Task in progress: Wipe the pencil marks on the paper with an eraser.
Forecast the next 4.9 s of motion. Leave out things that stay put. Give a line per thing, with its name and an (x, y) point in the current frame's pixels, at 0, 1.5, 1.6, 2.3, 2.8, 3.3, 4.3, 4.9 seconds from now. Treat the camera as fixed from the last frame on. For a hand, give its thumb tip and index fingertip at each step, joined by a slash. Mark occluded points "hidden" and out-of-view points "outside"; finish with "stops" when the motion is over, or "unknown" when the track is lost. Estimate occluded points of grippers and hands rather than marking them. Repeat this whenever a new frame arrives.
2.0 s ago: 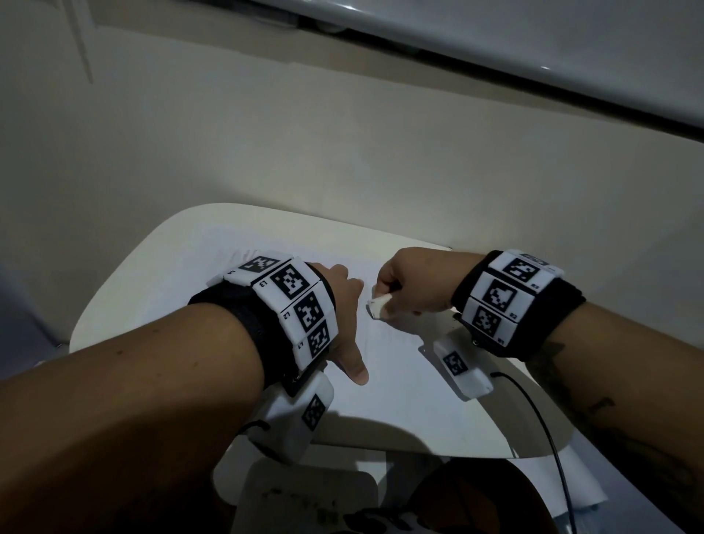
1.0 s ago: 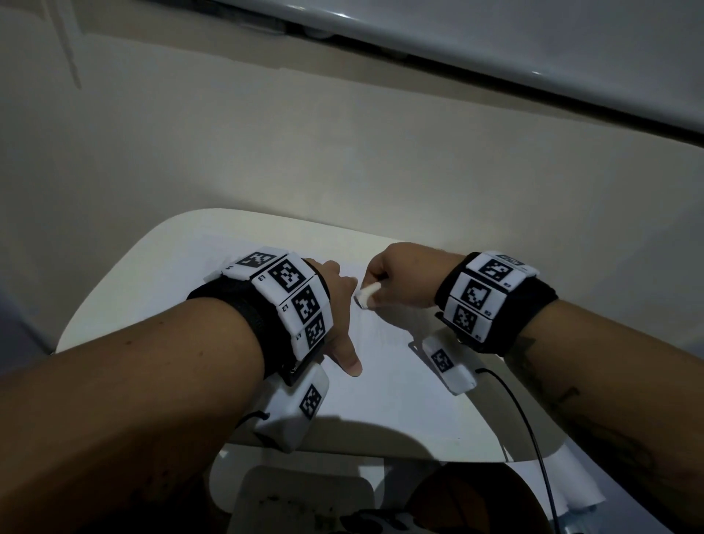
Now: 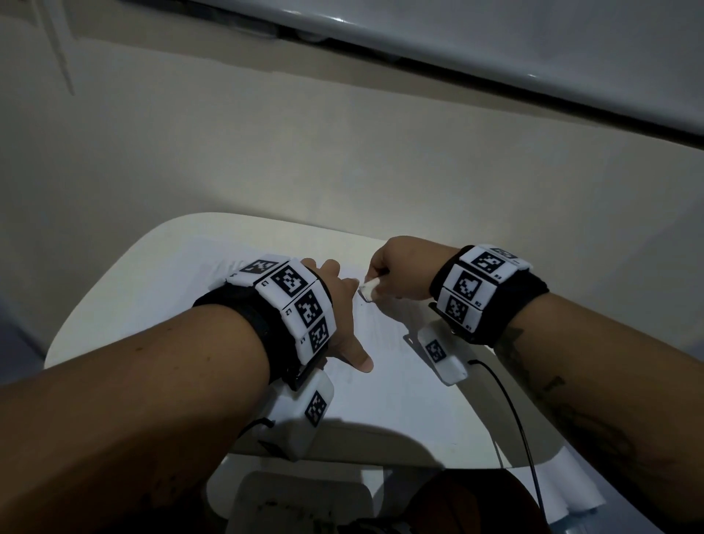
white eraser: (368, 290) (371, 298) (371, 295) (376, 287) (377, 295) (373, 294) (370, 331) (373, 322)
left hand: (371, 368)/(346, 299) (374, 367)/(341, 302) (374, 366)/(339, 303) (376, 368)/(344, 298) (377, 369)/(350, 297) (378, 371)/(353, 294) (374, 386)/(355, 303) (376, 385)/(352, 294)
right hand: (364, 289)/(375, 289) (367, 300)/(376, 299) (365, 296)/(377, 296) (368, 287)/(382, 289) (368, 296)/(381, 296) (363, 296)/(377, 296) (366, 340)/(371, 334) (364, 328)/(378, 325)

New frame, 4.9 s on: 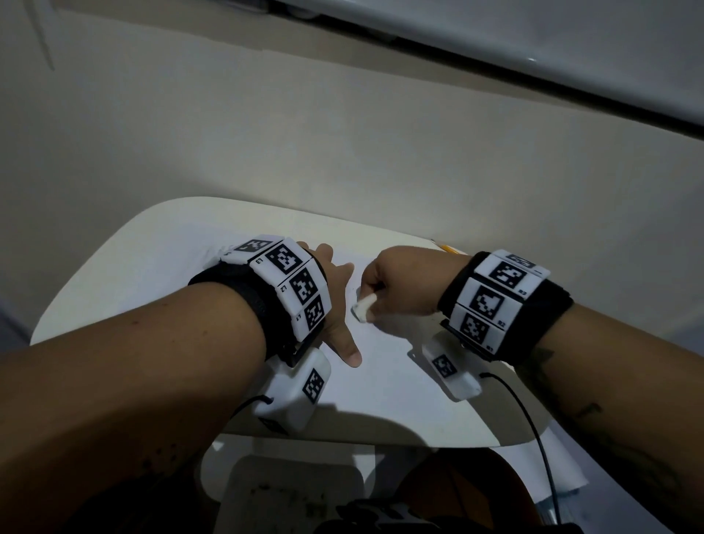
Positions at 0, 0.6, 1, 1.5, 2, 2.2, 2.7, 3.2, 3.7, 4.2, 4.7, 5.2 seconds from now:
white eraser: (364, 307) (366, 299) (372, 293) (377, 325) (374, 330) (376, 290) (379, 302) (386, 318) (374, 298) (379, 306) (383, 322) (383, 321)
left hand: (367, 368)/(344, 280) (363, 368)/(343, 281) (364, 368)/(347, 273) (364, 367)/(348, 270) (364, 368)/(347, 270) (363, 368)/(347, 271) (364, 368)/(347, 268) (361, 366)/(350, 261) (372, 365)/(359, 295) (372, 367)/(364, 290) (371, 370)/(373, 283) (374, 373)/(373, 282)
right hand: (355, 312)/(369, 310) (358, 305)/(374, 304) (362, 297)/(377, 296) (373, 333)/(377, 328) (369, 341)/(379, 335) (365, 295)/(383, 293) (375, 314)/(383, 307) (382, 324)/(388, 319) (364, 299)/(377, 297) (371, 307)/(380, 305) (373, 327)/(382, 326) (378, 323)/(386, 320)

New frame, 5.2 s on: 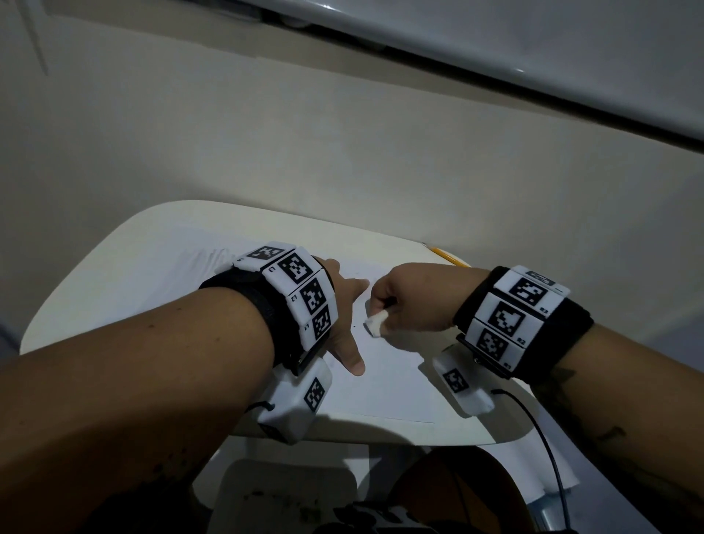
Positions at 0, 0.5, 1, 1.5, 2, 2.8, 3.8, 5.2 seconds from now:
white eraser: (375, 323) (379, 301) (386, 305) (388, 331) (388, 355) (391, 334) (394, 304) (377, 282)
left hand: (366, 374)/(366, 285) (366, 373)/(364, 280) (369, 376)/(367, 279) (369, 375)/(364, 276) (366, 372)/(364, 276) (368, 374)/(363, 276) (368, 374)/(363, 277) (371, 373)/(335, 296)
right hand: (370, 324)/(378, 321) (371, 302)/(381, 301) (377, 307)/(390, 307) (384, 339)/(386, 334) (381, 364)/(385, 357) (385, 342)/(389, 337) (387, 308)/(394, 307) (374, 283)/(379, 281)

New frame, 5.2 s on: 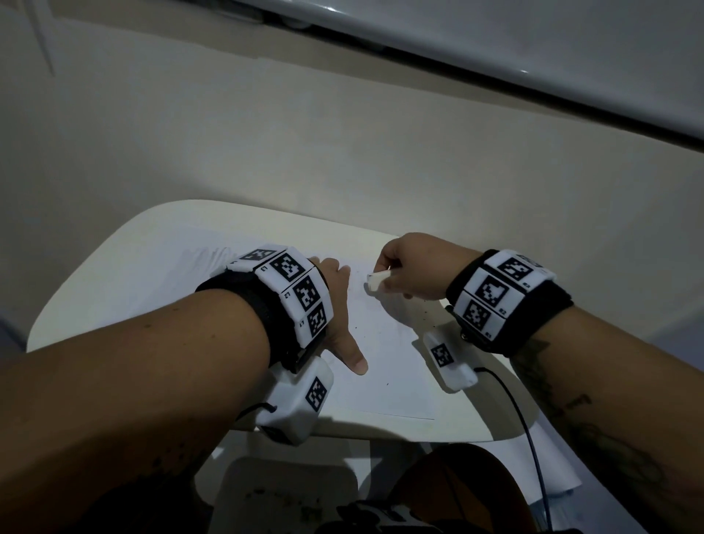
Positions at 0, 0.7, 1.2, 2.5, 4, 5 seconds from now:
white eraser: (377, 281) (363, 275) (364, 289) (365, 265) (367, 261) (369, 294)
left hand: (371, 370)/(335, 295) (368, 358)/(329, 293) (366, 357)/(331, 293) (368, 361)/(339, 287) (367, 361)/(346, 272) (368, 361)/(347, 274)
right hand: (374, 281)/(380, 279) (351, 282)/(356, 277) (358, 297)/(358, 290) (354, 269)/(360, 265) (357, 265)/(365, 260) (360, 302)/(362, 295)

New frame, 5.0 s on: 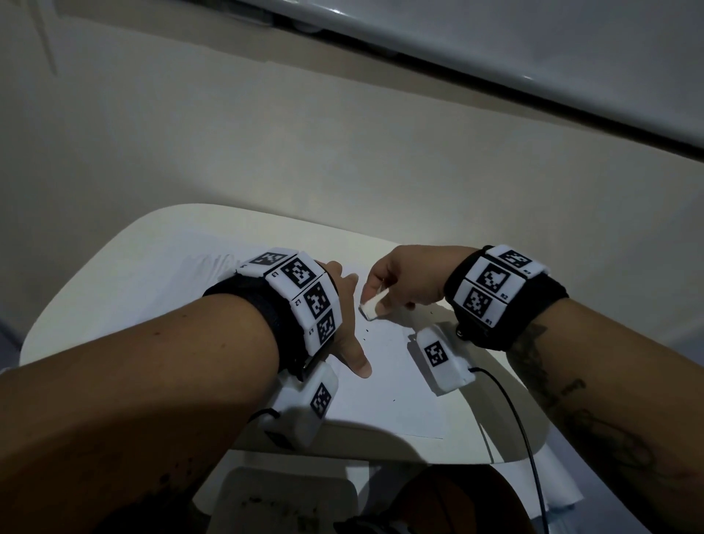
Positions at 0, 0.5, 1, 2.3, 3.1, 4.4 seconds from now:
white eraser: (374, 305) (374, 297) (380, 291) (383, 279) (384, 278) (372, 339)
left hand: (373, 375)/(351, 283) (374, 376)/(352, 279) (371, 374)/(350, 280) (377, 366)/(356, 287) (379, 365)/(360, 282) (346, 374)/(345, 254)
right hand: (365, 313)/(367, 305) (366, 302)/(368, 295) (368, 297)/(372, 291) (369, 282)/(374, 282) (371, 279)/(375, 279) (364, 323)/(354, 338)

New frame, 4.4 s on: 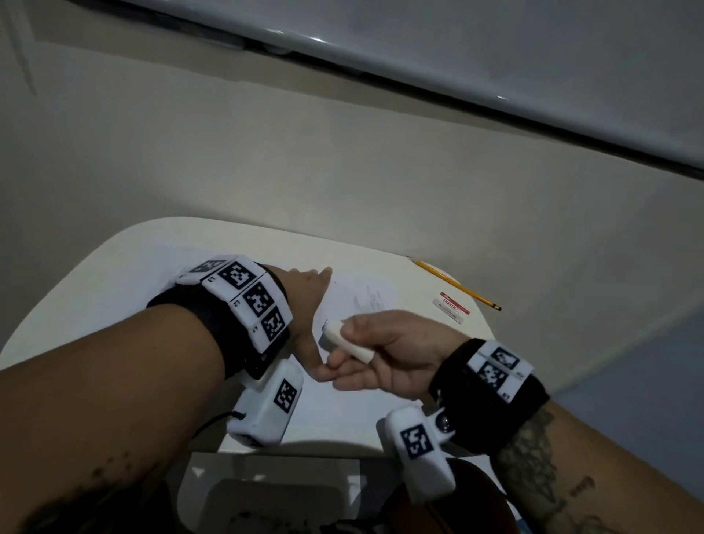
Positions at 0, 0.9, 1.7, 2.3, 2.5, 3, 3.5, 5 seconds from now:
white eraser: (348, 342) (371, 301) (385, 277) (356, 279) (394, 284) (403, 299) (392, 284) (411, 310)
left hand: (324, 378)/(324, 262) (307, 375)/(310, 277) (304, 379)/(303, 283) (307, 376)/(302, 280) (305, 377)/(305, 278) (304, 376)/(296, 287) (305, 375)/(303, 278) (308, 374)/(302, 316)
right hand: (339, 327)/(330, 342) (369, 286)/(333, 310) (380, 270)/(368, 268) (355, 275)/(344, 273) (390, 272)/(375, 273) (401, 285)/(382, 290) (389, 273)/(367, 277) (409, 302)/(388, 310)

